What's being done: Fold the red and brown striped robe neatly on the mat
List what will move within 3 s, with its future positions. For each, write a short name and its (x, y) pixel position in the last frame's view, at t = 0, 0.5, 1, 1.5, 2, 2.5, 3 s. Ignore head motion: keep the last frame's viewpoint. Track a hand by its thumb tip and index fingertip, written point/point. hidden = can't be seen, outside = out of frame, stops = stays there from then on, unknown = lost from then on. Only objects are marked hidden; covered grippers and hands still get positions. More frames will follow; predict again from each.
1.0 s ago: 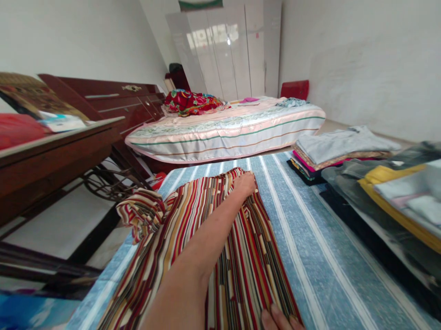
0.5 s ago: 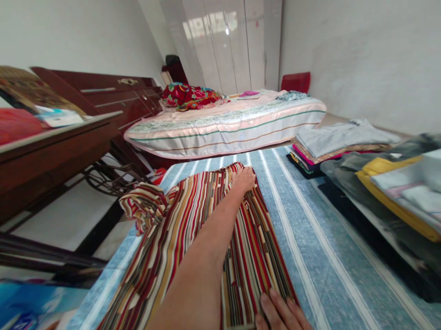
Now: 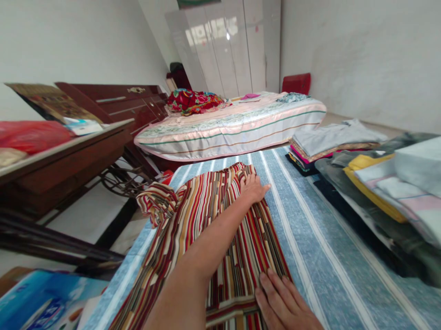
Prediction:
red and brown striped robe: (224, 261) (200, 251) (203, 261) (211, 260) (216, 273) (210, 288) (210, 304)
left hand: (269, 184)/(259, 178) (276, 192)/(260, 183) (282, 208)/(264, 195) (284, 230)/(267, 211) (285, 240)/(271, 221) (288, 253)/(273, 231) outside/(196, 306)
right hand: (267, 311)/(250, 291) outside/(255, 293) outside/(257, 292) outside/(262, 288) outside/(272, 323) outside/(270, 329) outside

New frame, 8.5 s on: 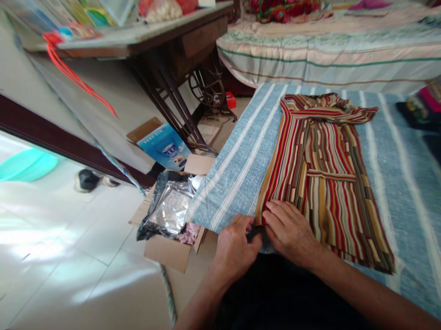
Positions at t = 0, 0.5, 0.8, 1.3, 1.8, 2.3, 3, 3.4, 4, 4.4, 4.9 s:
red and brown striped robe: (318, 163) (320, 159) (319, 158) (322, 159) (323, 157) (325, 156) (323, 156) (323, 156) (322, 158) (317, 145) (308, 137)
left hand: (254, 234)/(255, 232) (253, 223)/(257, 227) (254, 222)/(257, 226) (254, 223)/(254, 211) (252, 220)/(256, 210) (258, 222)/(264, 209) (251, 220)/(258, 209) unknown
right hand: (269, 222)/(262, 216) (282, 217)/(281, 211) (303, 199)/(304, 203) (313, 200)/(308, 205) (304, 218)/(308, 217) (355, 233)/(351, 227) (307, 233)/(298, 226) (312, 233)/(300, 226) (309, 222)/(308, 223) (317, 173)/(309, 178) (290, 96)/(290, 101)

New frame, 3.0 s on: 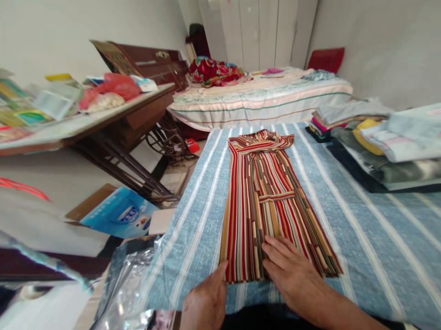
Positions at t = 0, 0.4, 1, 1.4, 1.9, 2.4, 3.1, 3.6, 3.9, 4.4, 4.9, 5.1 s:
red and brown striped robe: (265, 188) (264, 189) (262, 191) (258, 180) (257, 170) (258, 170) (259, 170) (259, 171) (259, 171) (257, 170) stops
right hand: (273, 272)/(263, 266) (275, 271)/(263, 267) (266, 261)/(268, 261) (259, 208)/(257, 214) (232, 143)/(235, 146) (230, 140)/(233, 140) (226, 140)/(231, 140) (227, 141)/(229, 140) (228, 140)/(230, 137) (262, 137)/(264, 138) (277, 137)/(278, 142) (280, 136)/(284, 141)

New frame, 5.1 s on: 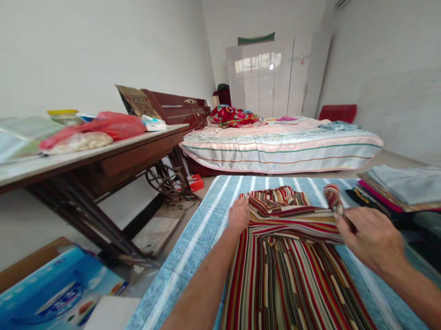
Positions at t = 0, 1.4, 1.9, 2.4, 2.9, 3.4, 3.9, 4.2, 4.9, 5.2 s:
red and brown striped robe: (286, 266) (290, 272) (292, 275) (287, 274) (284, 272) (286, 271) (292, 279) (298, 290) stops
left hand: (247, 208)/(250, 201) (252, 196)/(254, 195) (250, 196)/(253, 195) (244, 195)/(239, 198) (245, 200)/(241, 200) (243, 199)/(240, 199) (263, 225)/(257, 227) (279, 253)/(269, 255) (267, 254)/(267, 256) (269, 252)/(269, 254)

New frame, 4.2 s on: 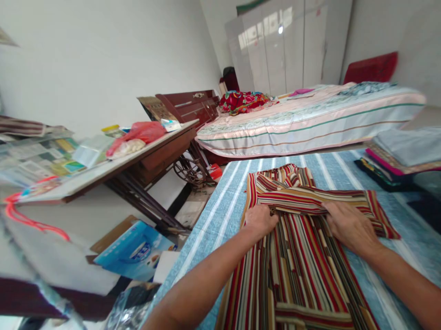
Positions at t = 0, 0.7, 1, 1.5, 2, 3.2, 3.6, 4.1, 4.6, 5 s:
red and brown striped robe: (289, 240) (291, 238) (290, 239) (290, 244) (288, 245) (294, 276) (293, 276) (291, 283) (292, 280) (289, 288)
left hand: (275, 216)/(268, 218) (265, 217)/(265, 218) (266, 215)/(266, 216) (260, 211)/(261, 212) (252, 214)/(252, 207) (284, 290)/(273, 285) (274, 290)/(276, 290) (277, 289)/(278, 295) (280, 292)/(277, 294) (272, 285)/(273, 286)
right hand: (331, 212)/(324, 207) (320, 206)/(315, 199) (316, 202)/(312, 203) (273, 211)/(273, 213) (278, 212)/(279, 216) (279, 236)/(277, 237) (280, 234)/(279, 237) (271, 242)/(272, 240) (276, 243)/(277, 239) (283, 263)/(283, 256)

